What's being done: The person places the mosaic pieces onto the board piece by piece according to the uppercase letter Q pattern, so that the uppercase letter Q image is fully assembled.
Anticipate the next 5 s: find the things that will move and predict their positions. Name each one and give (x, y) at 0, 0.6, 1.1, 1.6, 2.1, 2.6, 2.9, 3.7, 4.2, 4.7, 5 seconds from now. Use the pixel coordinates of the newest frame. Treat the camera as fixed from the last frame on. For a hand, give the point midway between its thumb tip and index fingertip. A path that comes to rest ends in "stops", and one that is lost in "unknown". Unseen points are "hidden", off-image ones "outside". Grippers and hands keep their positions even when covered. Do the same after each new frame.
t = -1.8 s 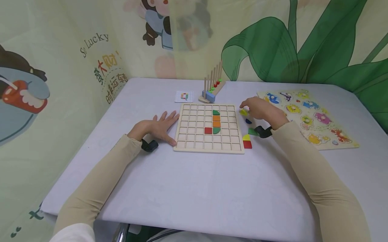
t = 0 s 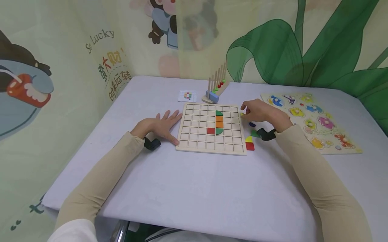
yellow quarter-circle mosaic piece: (243, 116) (211, 124) (199, 129) (200, 128) (201, 129) stops
right hand: (240, 115) (209, 126) (198, 132) (201, 132) (202, 133) (203, 132) (204, 132) (213, 128) (246, 135) (256, 136) (256, 136)

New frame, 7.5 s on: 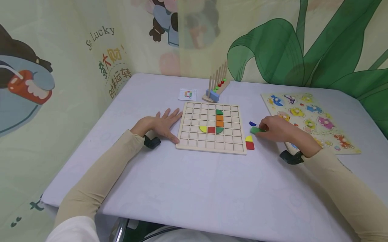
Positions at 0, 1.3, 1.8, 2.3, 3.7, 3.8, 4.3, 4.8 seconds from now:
green square mosaic piece: (255, 130) (251, 127) (246, 127) (237, 121) (202, 122) stops
right hand: (257, 133) (252, 130) (247, 128) (237, 121) (201, 120) stops

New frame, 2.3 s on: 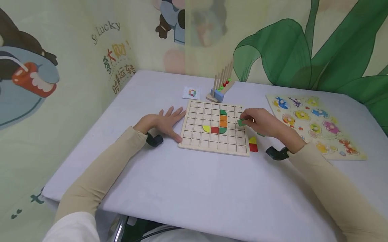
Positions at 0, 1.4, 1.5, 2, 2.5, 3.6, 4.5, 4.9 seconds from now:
green square mosaic piece: (241, 122) (206, 122) stops
right hand: (241, 122) (204, 119) (205, 119) (205, 120) (206, 120) (213, 122) (260, 130) (260, 130)

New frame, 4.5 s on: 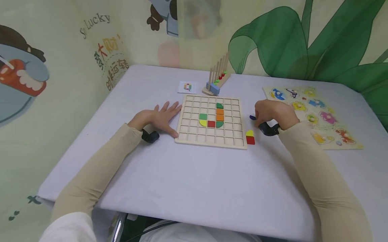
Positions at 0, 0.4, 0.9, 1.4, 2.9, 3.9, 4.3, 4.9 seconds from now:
green square mosaic piece: hidden hidden hidden (235, 114) (202, 111) stops
right hand: (256, 123) (257, 124) (255, 124) (231, 112) (200, 110) (203, 111) (207, 114) (234, 116)

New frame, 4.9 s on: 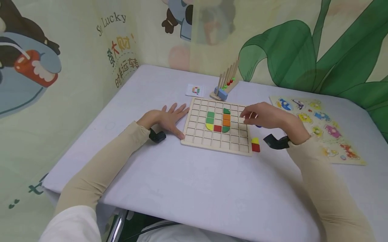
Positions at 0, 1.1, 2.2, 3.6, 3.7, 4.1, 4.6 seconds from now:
yellow quarter-circle mosaic piece: (255, 141) (255, 140) (255, 136) (234, 107) (227, 105) (213, 108) (212, 110)
right hand: (242, 121) (253, 136) (254, 137) (230, 110) (224, 109) (210, 110) (209, 112)

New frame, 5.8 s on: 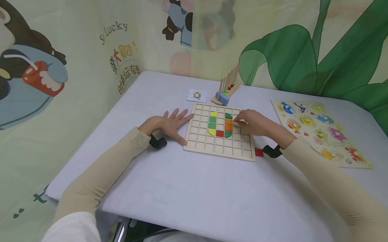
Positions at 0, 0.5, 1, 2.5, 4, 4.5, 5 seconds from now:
red square mosaic piece: (259, 153) (259, 153) (259, 153) (221, 113) stops
right hand: (235, 124) (258, 153) (259, 156) (221, 114) (219, 115) (223, 116) (252, 125)

